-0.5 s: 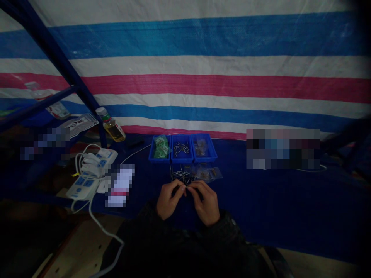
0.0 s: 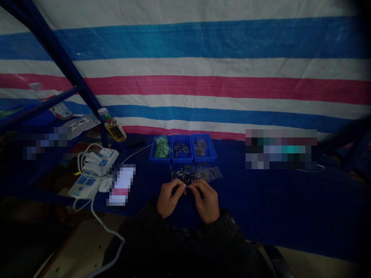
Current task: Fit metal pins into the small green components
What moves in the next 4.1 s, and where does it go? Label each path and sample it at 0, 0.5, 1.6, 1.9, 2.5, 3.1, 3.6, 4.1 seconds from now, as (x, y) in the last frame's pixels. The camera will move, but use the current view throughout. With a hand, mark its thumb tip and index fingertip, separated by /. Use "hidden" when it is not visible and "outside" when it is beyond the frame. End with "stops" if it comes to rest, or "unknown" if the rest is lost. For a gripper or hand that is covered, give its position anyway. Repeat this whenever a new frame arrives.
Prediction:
small metal pin with dark sleeve: (188, 186) (187, 186) (186, 188) (186, 187) (191, 155) hidden hidden hidden
small metal pin with dark sleeve: hidden hidden hidden hidden hidden (191, 176) (188, 180) (185, 182)
left hand: (185, 185)/(185, 194) (185, 185)/(185, 194) (186, 185)/(186, 195) (186, 186)/(186, 194) (167, 171)/(168, 172) (168, 170)/(170, 171) (183, 181)/(184, 178) (185, 183)/(186, 183)
right hand: (192, 186)/(189, 188) (193, 186)/(189, 189) (192, 188)/(188, 190) (191, 187)/(188, 190) (192, 158)/(189, 154) (195, 178)/(191, 179) (192, 183)/(188, 182) (190, 185)/(185, 182)

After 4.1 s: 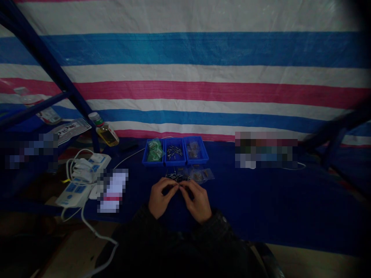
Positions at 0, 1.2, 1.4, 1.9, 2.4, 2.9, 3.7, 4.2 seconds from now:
left hand: (178, 186)/(179, 186) (178, 186)/(178, 196) (178, 185)/(177, 196) (175, 183)/(177, 191) (179, 185)/(180, 192) (178, 184)/(177, 192) (179, 186)/(179, 194) (179, 187)/(180, 193)
right hand: (183, 187)/(178, 185) (183, 188)/(181, 193) (184, 187)/(181, 191) (186, 185)/(182, 186) (185, 185)/(180, 186) (182, 185)/(180, 192) (186, 187)/(180, 188) (185, 188)/(181, 193)

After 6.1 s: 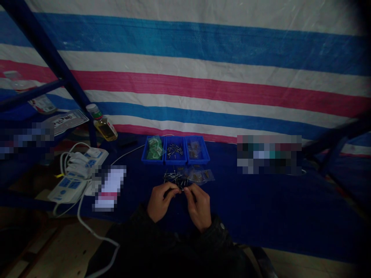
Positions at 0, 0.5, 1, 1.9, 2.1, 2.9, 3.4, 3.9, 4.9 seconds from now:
small metal pin with dark sleeve: hidden hidden hidden hidden hidden hidden (184, 183) (184, 184) (179, 189)
left hand: (178, 190)/(180, 194) (177, 188)/(177, 193) (173, 185)/(174, 191) (164, 182)/(167, 175) (164, 182)/(167, 177) (168, 182)/(172, 176) (167, 182)/(169, 172) (162, 177)/(166, 168) (175, 191)/(179, 188)
right hand: (187, 189)/(185, 198) (187, 189)/(182, 190) (187, 189)/(183, 190) (183, 184)/(183, 185) (183, 186)/(183, 189) (188, 185)/(185, 188) (188, 184)/(186, 188) (188, 185)/(186, 188) (184, 188)/(181, 192)

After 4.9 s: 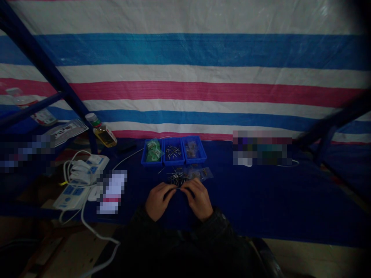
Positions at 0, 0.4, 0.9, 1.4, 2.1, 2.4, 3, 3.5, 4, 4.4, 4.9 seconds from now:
left hand: (175, 191)/(179, 188) (175, 192)/(178, 193) (175, 191)/(176, 194) stops

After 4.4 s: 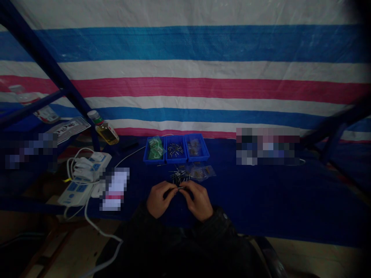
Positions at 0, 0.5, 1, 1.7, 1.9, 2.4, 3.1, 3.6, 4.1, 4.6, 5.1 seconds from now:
small metal pin with dark sleeve: (179, 188) (181, 188) (179, 189) (180, 187) (179, 187) (179, 190) (185, 169) hidden hidden hidden hidden
left hand: (177, 190)/(179, 193) (176, 188)/(178, 192) (178, 191)/(180, 193) (176, 189)/(178, 191) (176, 188)/(177, 191) (177, 190)/(179, 193) (165, 178)/(168, 179) (160, 172)/(162, 166) (161, 171)/(162, 168) (162, 170)/(161, 170) (164, 176)/(164, 178)
right hand: (182, 189)/(179, 189) (186, 186)/(184, 193) (183, 190)/(178, 193) (185, 186)/(182, 191) (185, 188)/(180, 190) (182, 189)/(181, 192) (189, 169)/(186, 172) (178, 166)/(178, 161) (187, 181)/(186, 178) (186, 182)/(183, 181) (184, 183)/(181, 184)

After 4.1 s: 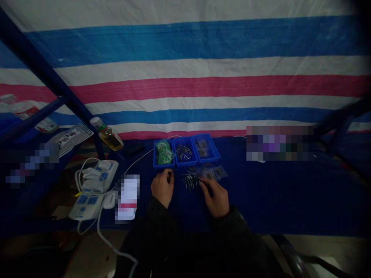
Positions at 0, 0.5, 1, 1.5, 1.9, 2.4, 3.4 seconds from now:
small silver metal pin: (199, 181) (198, 183) (197, 186) (196, 186) (206, 187) (200, 191) (197, 191)
left hand: (172, 175)/(173, 172) (172, 174)/(172, 174) (176, 180)/(176, 182) (195, 188)/(195, 185) (204, 191)/(205, 188) (199, 192)/(198, 192) (196, 192)/(196, 193)
right hand: (202, 185)/(199, 181) (201, 185)/(198, 184) (200, 187)/(196, 188) (204, 190)/(198, 188) (210, 188)/(205, 184) (204, 192)/(197, 189) (201, 192)/(198, 194)

